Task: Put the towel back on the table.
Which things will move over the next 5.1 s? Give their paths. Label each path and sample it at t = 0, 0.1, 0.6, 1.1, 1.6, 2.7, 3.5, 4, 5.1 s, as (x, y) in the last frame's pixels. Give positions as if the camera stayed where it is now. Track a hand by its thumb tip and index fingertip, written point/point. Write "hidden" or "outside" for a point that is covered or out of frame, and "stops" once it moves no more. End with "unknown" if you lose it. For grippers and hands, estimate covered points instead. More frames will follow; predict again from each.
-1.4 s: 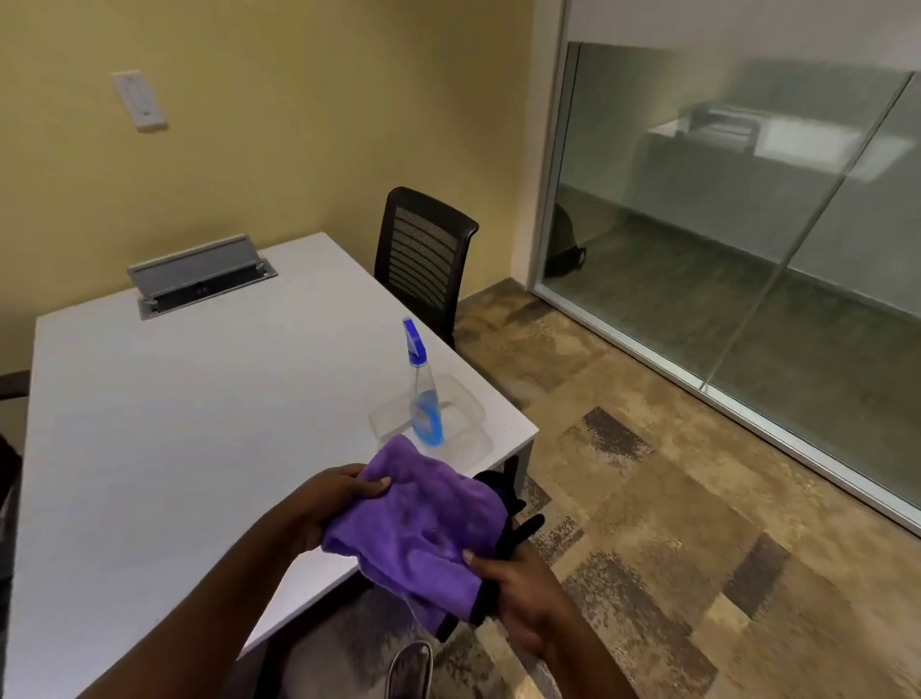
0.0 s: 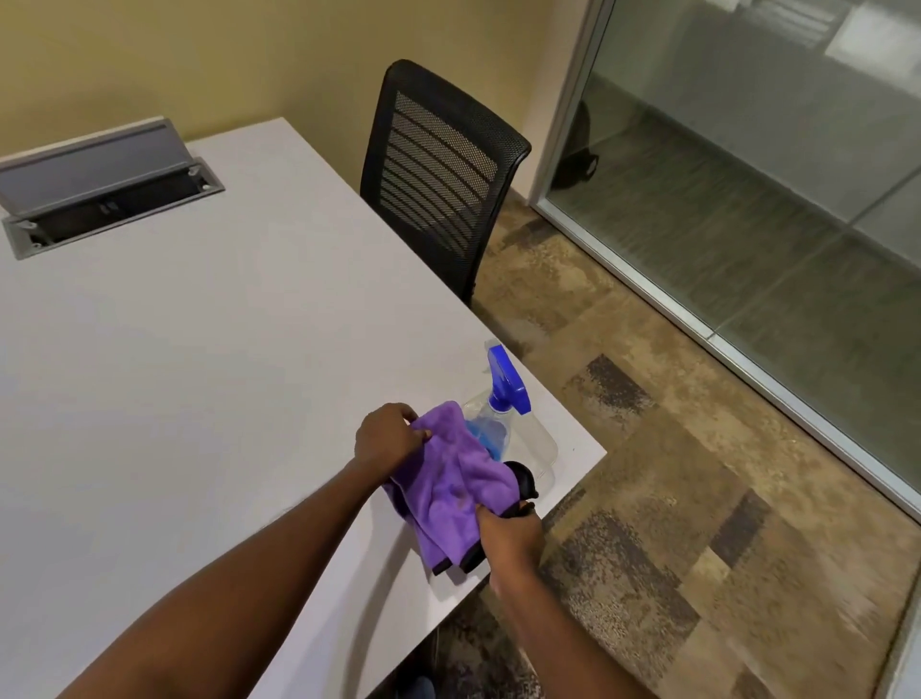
purple towel with black trim: (453, 487) (453, 486) (461, 488) (463, 489) (464, 492) (473, 489) (464, 484) (457, 483) (458, 473)
clear spray bottle with blue nozzle: (495, 411) (495, 411) (495, 411) (511, 401) (498, 409) (517, 393) stops
left hand: (429, 426)/(416, 421) (430, 428)/(417, 421) (436, 428)/(431, 437) (430, 428)/(425, 430) (430, 431)/(432, 434) (455, 429)/(444, 416) (460, 455)/(406, 439) (422, 462)/(415, 455) (433, 455)/(418, 438)
right hand: (475, 501)/(493, 504) (472, 497)/(494, 498) (475, 491)/(502, 511) (473, 419)/(526, 389) (469, 431)/(497, 412) (490, 412)/(520, 392) (483, 465)/(506, 457) (477, 477)/(498, 465) (488, 463)/(505, 433)

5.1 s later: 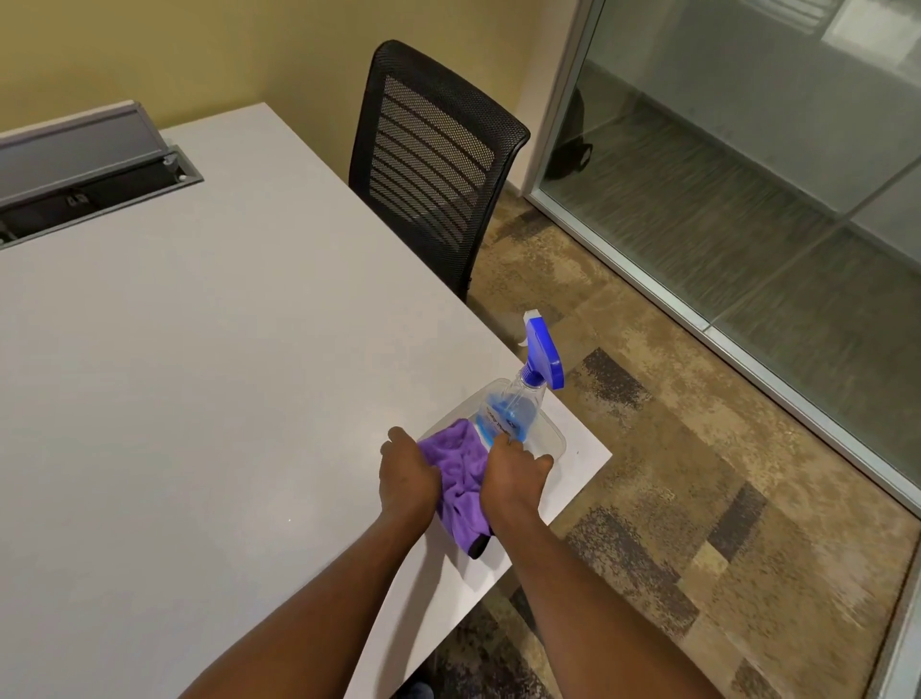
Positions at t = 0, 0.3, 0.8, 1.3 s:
purple towel with black trim: (459, 483) (460, 479) (466, 480) (482, 478)
left hand: (432, 464)/(416, 446) (433, 459)/(421, 445) (440, 458)/(413, 454) (476, 494)/(465, 493)
right hand: (491, 470)/(508, 438) (482, 471)/(503, 439) (504, 474)/(515, 465) (616, 538)/(616, 532)

